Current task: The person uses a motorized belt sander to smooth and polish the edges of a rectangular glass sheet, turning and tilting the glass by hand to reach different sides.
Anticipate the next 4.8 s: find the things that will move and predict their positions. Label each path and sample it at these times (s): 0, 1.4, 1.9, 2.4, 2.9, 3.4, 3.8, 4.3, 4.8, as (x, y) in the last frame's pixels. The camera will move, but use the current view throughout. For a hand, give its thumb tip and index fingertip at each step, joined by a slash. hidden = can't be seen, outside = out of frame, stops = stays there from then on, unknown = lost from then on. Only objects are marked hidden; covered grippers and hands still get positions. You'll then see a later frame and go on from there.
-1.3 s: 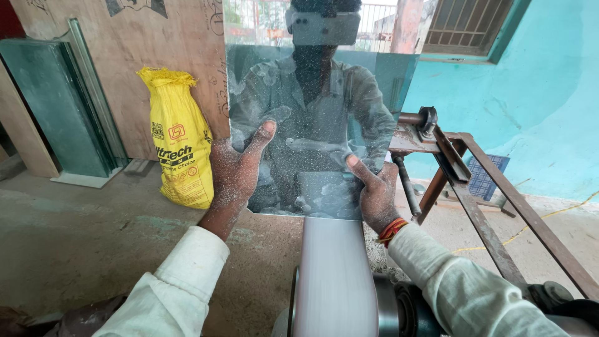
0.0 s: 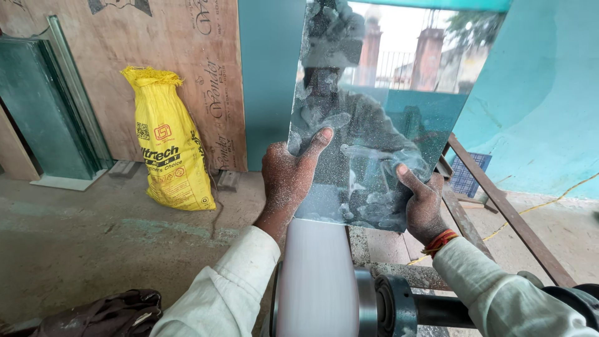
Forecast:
rectangular mirror glass sheet: (384, 108) (275, 103) (293, 99) (337, 105) (383, 109) (325, 108) (271, 107) (286, 103) (334, 105)
left hand: (331, 133)/(305, 142) (237, 126)/(212, 149) (248, 122)/(225, 115) (289, 130)/(276, 138) (333, 131)/(298, 138) (283, 134)/(270, 159) (230, 136)/(215, 159) (239, 129)/(215, 120) (286, 137)/(278, 142)
right hand: (400, 166)/(392, 164) (309, 154)/(321, 174) (326, 154)/(327, 163) (366, 165)/(364, 166) (401, 171)/(392, 172) (355, 164)/(369, 192) (309, 157)/(317, 172) (324, 161)/(326, 168) (369, 166)/(369, 168)

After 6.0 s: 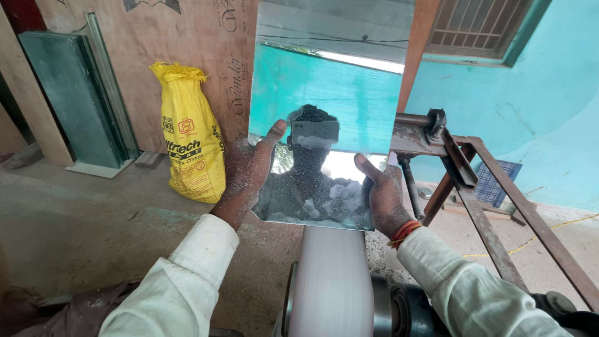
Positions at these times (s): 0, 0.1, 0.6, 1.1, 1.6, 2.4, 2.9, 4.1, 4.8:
rectangular mirror glass sheet: (326, 108) (314, 104) (311, 100) (360, 102) (419, 112) (318, 104) (303, 101) (379, 114) (275, 114)
left hand: (285, 124)/(267, 129) (275, 121)/(253, 123) (270, 123)/(246, 121) (311, 131)/(305, 138) (364, 136)/(340, 151) (276, 123)/(242, 117) (257, 122)/(241, 135) (329, 130)/(314, 144) (237, 139)/(229, 158)
right hand: (358, 156)/(367, 182) (351, 153)/(358, 180) (353, 153)/(350, 156) (397, 162)/(392, 162) (444, 185)/(443, 172) (354, 157)/(348, 172) (341, 151)/(337, 156) (404, 166)/(418, 193) (321, 154)/(333, 176)

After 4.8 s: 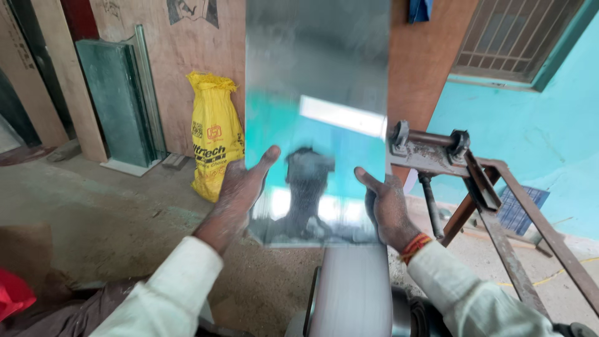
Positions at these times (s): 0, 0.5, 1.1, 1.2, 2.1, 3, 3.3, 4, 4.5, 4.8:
rectangular mirror glass sheet: (316, 126) (321, 161) (318, 150) (321, 152) (329, 169) (312, 114) (359, 87) (342, 127) (344, 123) (344, 120)
left hand: (280, 148)/(268, 165) (283, 173)/(286, 186) (284, 166)/(297, 171) (284, 167)/(300, 171) (291, 183)/(302, 193) (286, 151)/(284, 157) (313, 109)/(303, 118) (308, 136)/(283, 136) (304, 136)/(283, 138) (302, 137)/(282, 142)
right hand: (358, 167)/(368, 190) (378, 155)/(363, 166) (413, 168)/(395, 171) (383, 185)/(382, 166) (452, 180)/(423, 184) (485, 138)/(519, 126) (418, 118)/(427, 153) (370, 149)/(373, 162) (375, 150)/(372, 155) (377, 150)/(373, 155)

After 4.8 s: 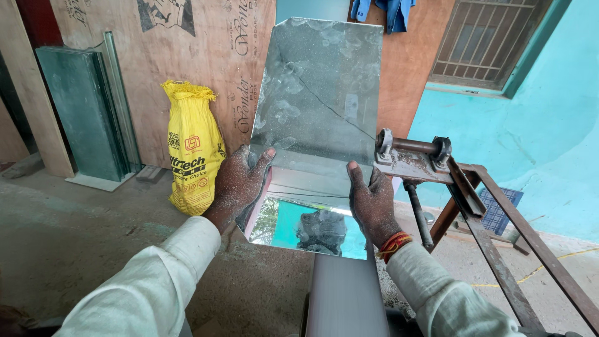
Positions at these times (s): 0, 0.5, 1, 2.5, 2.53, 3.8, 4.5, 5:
rectangular mirror glass sheet: (316, 134) (335, 143) (370, 157) (319, 127) (316, 128) (386, 173) (377, 136) (316, 126)
left hand: (273, 153)/(254, 158) (295, 157)/(276, 157) (330, 164)/(306, 160) (266, 156)/(252, 164) (263, 156)/(249, 164) (345, 174)/(326, 174) (318, 156)/(304, 159) (263, 151)/(254, 153)
right hand: (351, 165)/(348, 169) (372, 173)/(372, 192) (408, 182)/(403, 198) (360, 169)/(357, 175) (358, 169)/(355, 177) (429, 197)/(421, 215) (417, 175)/(415, 196) (359, 163)/(361, 177)

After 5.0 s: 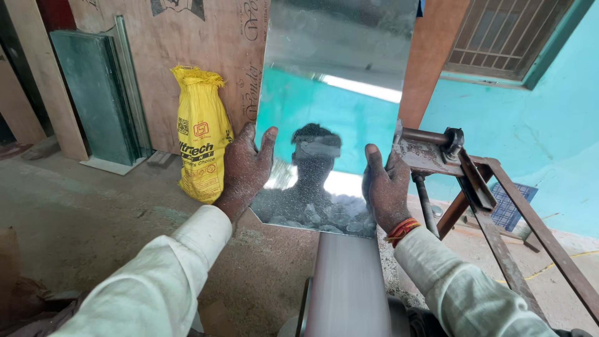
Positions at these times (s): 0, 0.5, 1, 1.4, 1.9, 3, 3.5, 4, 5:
rectangular mirror glass sheet: (329, 108) (345, 138) (386, 162) (401, 150) (343, 132) (397, 126) (342, 136) (330, 135) (312, 135)
left hand: (275, 131)/(266, 133) (301, 142)/(284, 141) (346, 160)/(327, 162) (354, 155)/(335, 156) (296, 146)/(284, 155) (344, 148)/(327, 150) (312, 155)/(305, 172) (320, 171)/(313, 192) (305, 178)/(301, 185)
right hand: (372, 146)/(372, 161) (385, 165)/(377, 176) (428, 186)/(417, 196) (441, 180)/(432, 194) (386, 161)/(381, 177) (442, 164)/(436, 182) (390, 138)/(401, 164) (379, 123)/(402, 146) (361, 121)/(383, 141)

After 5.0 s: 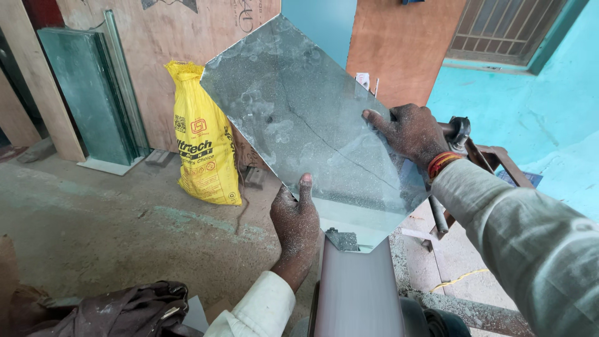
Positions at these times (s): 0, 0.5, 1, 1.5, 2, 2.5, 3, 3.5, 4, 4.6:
rectangular mirror glass sheet: (314, 131) (315, 134) (314, 108) (318, 108) (322, 145) (320, 92) (325, 139) (342, 151) (300, 164) (291, 145)
left hand: (308, 177)/(304, 184) (309, 178)/(304, 187) (306, 163)/(301, 188) (309, 165)/(307, 183) (311, 178)/(308, 194) (311, 159)/(307, 182) (316, 177)/(312, 205) (264, 95)/(220, 77) (238, 94)/(194, 103) (211, 94)/(184, 116)
right hand: (365, 115)/(388, 134) (366, 116)/(387, 136) (372, 100)/(396, 122) (377, 100)/(399, 123) (368, 123)/(396, 134) (380, 93)/(413, 120) (381, 119)/(399, 141) (382, 110)/(409, 125) (347, 112)/(375, 120) (408, 116)/(441, 104)

